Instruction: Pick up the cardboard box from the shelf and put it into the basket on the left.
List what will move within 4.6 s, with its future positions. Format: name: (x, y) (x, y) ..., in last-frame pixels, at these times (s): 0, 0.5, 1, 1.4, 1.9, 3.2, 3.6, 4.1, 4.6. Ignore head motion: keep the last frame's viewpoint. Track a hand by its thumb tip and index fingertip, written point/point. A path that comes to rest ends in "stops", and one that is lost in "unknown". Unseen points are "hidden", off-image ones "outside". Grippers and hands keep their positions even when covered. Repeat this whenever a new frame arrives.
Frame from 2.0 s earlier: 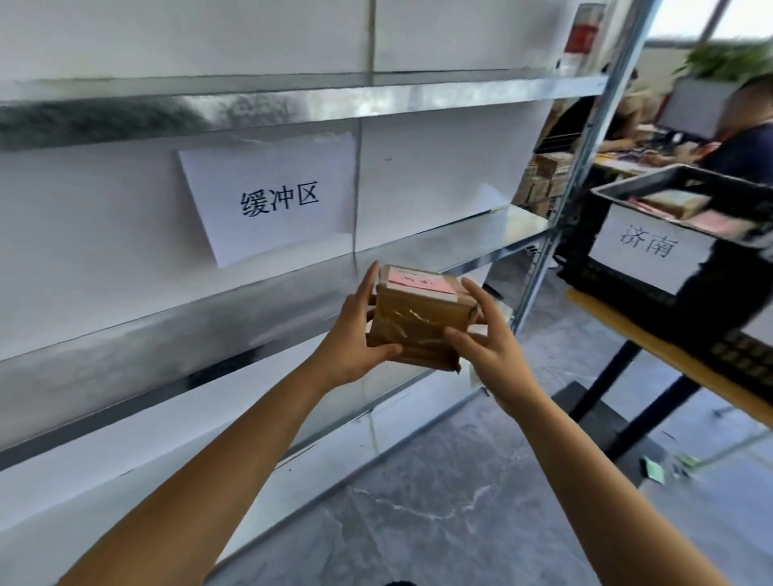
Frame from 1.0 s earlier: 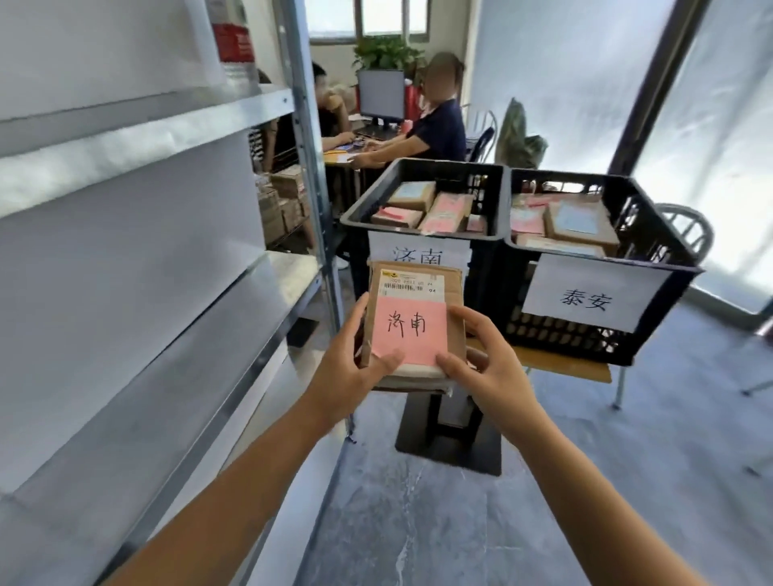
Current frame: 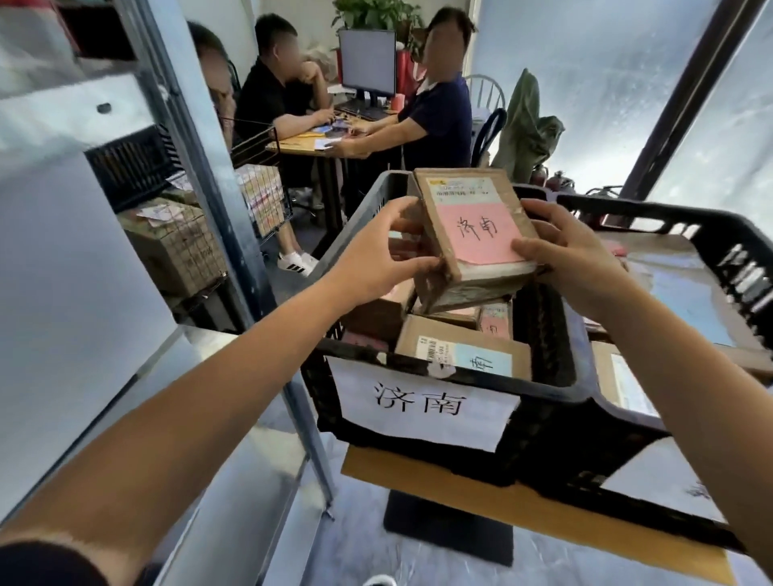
small cardboard box with pink note: (473, 237) (404, 274) (392, 295) (390, 299) (388, 284) (358, 307) (351, 321) stops
left hand: (440, 260)/(421, 200) (385, 291)/(363, 214) (368, 327)/(360, 260) (378, 330)/(376, 250) (381, 254)/(385, 262) (356, 305)/(358, 274) (350, 307)/(352, 272) (323, 363)/(285, 317) outside
right hand: (505, 245)/(510, 206) (439, 272)/(430, 242) (436, 273)/(404, 254) (409, 268)/(395, 268) (381, 242)/(385, 252) (358, 318)/(349, 274) (354, 328)/(343, 281) (347, 374)/(311, 304) outside

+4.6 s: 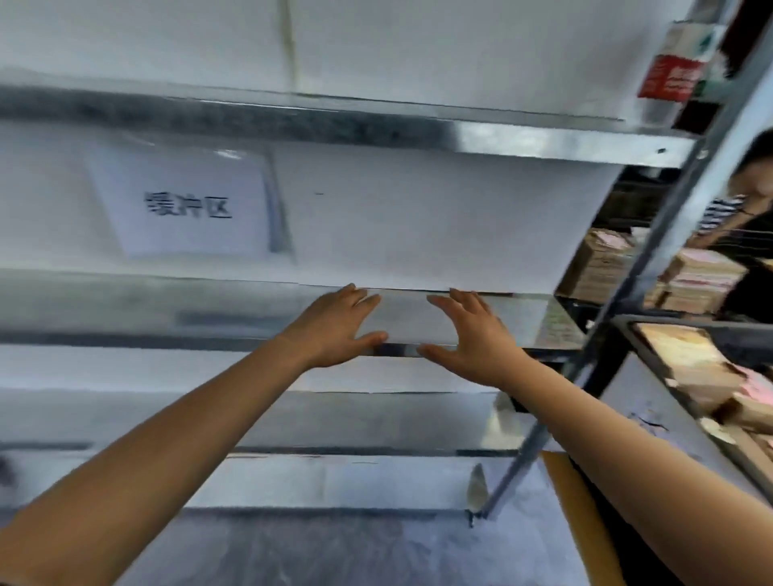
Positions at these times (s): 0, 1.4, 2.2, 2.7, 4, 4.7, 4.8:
left hand: (387, 330)/(381, 286) outside outside outside outside outside outside
right hand: (417, 346)/(428, 289) outside outside outside outside outside outside

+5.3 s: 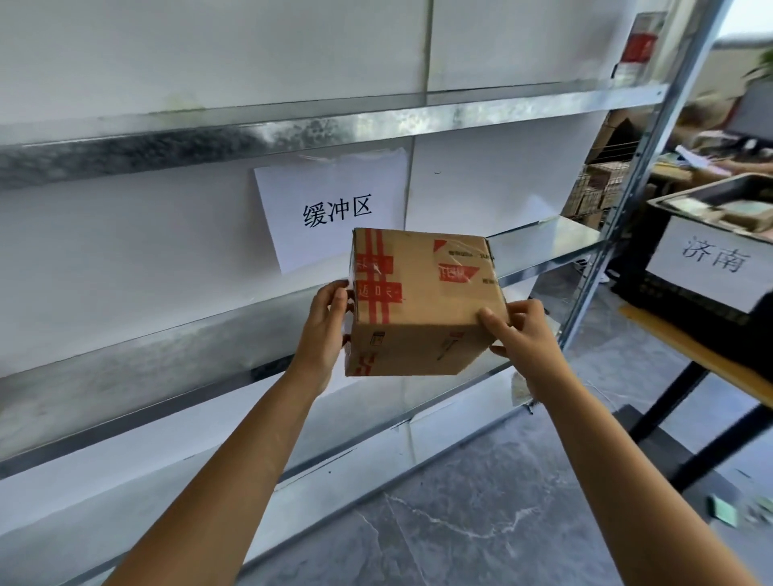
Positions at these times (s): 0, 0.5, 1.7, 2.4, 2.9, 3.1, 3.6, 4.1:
large cardboard box with red tape: (423, 302) (439, 256) (666, 204) outside outside outside outside outside
left hand: (345, 284)/(355, 281) (380, 234)/(387, 244) (635, 228)/(610, 184) outside outside outside/(771, 189) outside outside
right hand: (477, 309)/(497, 305) (472, 283)/(494, 250) (697, 239)/(722, 203) outside outside outside outside outside

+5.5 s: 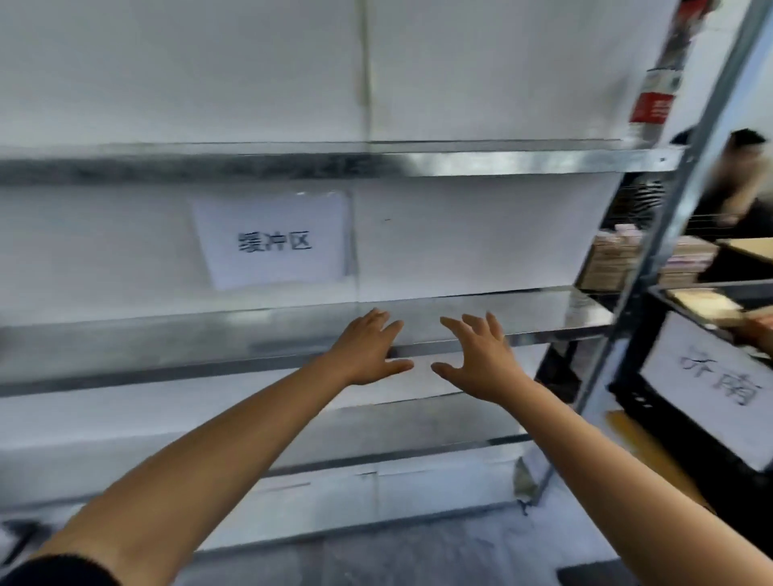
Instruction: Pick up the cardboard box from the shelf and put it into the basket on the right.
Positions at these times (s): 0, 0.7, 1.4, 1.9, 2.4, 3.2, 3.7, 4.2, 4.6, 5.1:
long cardboard box with green note and shipping label: hidden outside outside outside outside outside outside (88, 410) (211, 430) (516, 503)
left hand: (412, 360)/(401, 315) outside outside outside outside outside outside (13, 375)/(59, 358) (158, 446)/(199, 366) (464, 514)/(509, 417)
right hand: (430, 358)/(443, 309) outside/(9, 400) outside outside outside outside (8, 305)/(22, 330) (110, 397)/(126, 375) (211, 468)/(262, 402) (529, 559)/(637, 525)

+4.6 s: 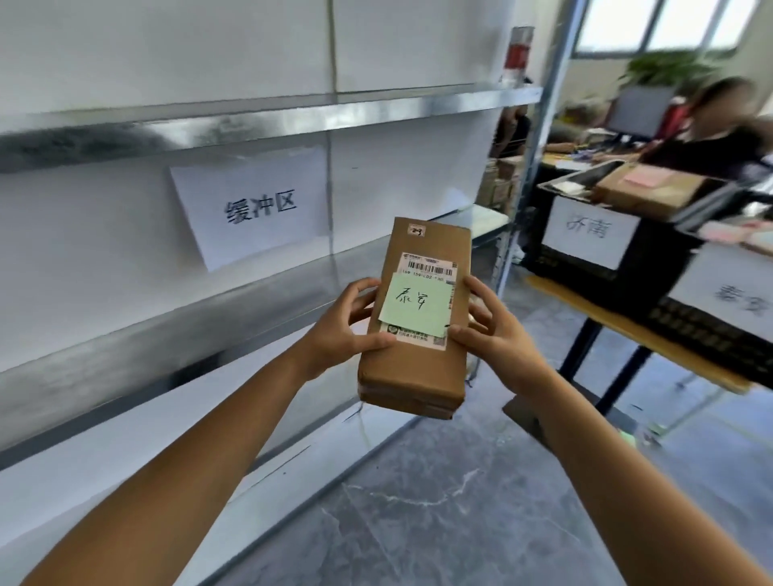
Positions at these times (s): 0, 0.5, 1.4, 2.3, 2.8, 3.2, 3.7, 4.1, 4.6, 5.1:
long cardboard box with green note and shipping label: (418, 317) (598, 279) (771, 194) (763, 200) (756, 201) (759, 199) (769, 198) (769, 198) hidden hidden
left hand: (401, 334)/(383, 280) (583, 292)/(574, 245) (757, 193)/(750, 169) (766, 197)/(761, 185) (755, 196)/(746, 187) (760, 196)/(742, 194) (762, 198)/(749, 189) (719, 186)/(697, 169) (542, 224)/(513, 210) (321, 346)/(271, 330)
right hand: (449, 329)/(462, 277) (620, 292)/(651, 259) outside (770, 196)/outside (762, 197)/outside (765, 193)/outside (765, 195)/outside (721, 198)/(729, 173) (564, 219)/(554, 188) (362, 316)/(340, 275)

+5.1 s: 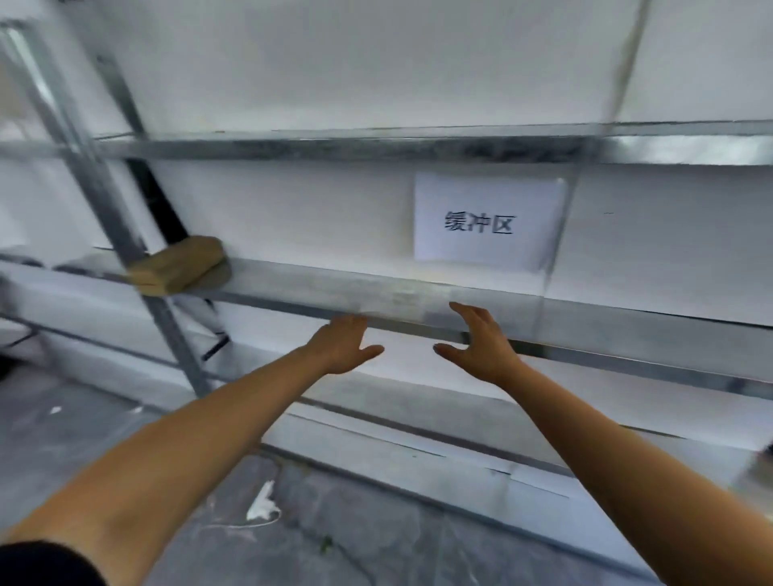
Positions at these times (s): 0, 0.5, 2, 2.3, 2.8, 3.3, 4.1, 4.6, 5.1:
long cardboard box with green note: (176, 265) (176, 265) (156, 247) (159, 250) (184, 246) (257, 247) (419, 340) (605, 378) outside
left hand: (384, 345)/(370, 311) (259, 337)/(241, 317) (166, 265)/(158, 257) (174, 270)/(168, 258) (204, 273)/(204, 249) (281, 282)/(293, 247) (447, 347)/(461, 329) (593, 327)/(604, 379) outside
right hand: (433, 345)/(450, 302) (284, 327)/(296, 294) (167, 259)/(182, 251) (177, 265)/(190, 254) (203, 268)/(225, 253) (280, 274)/(309, 258) (465, 399)/(503, 373) (745, 453)/(701, 447) outside

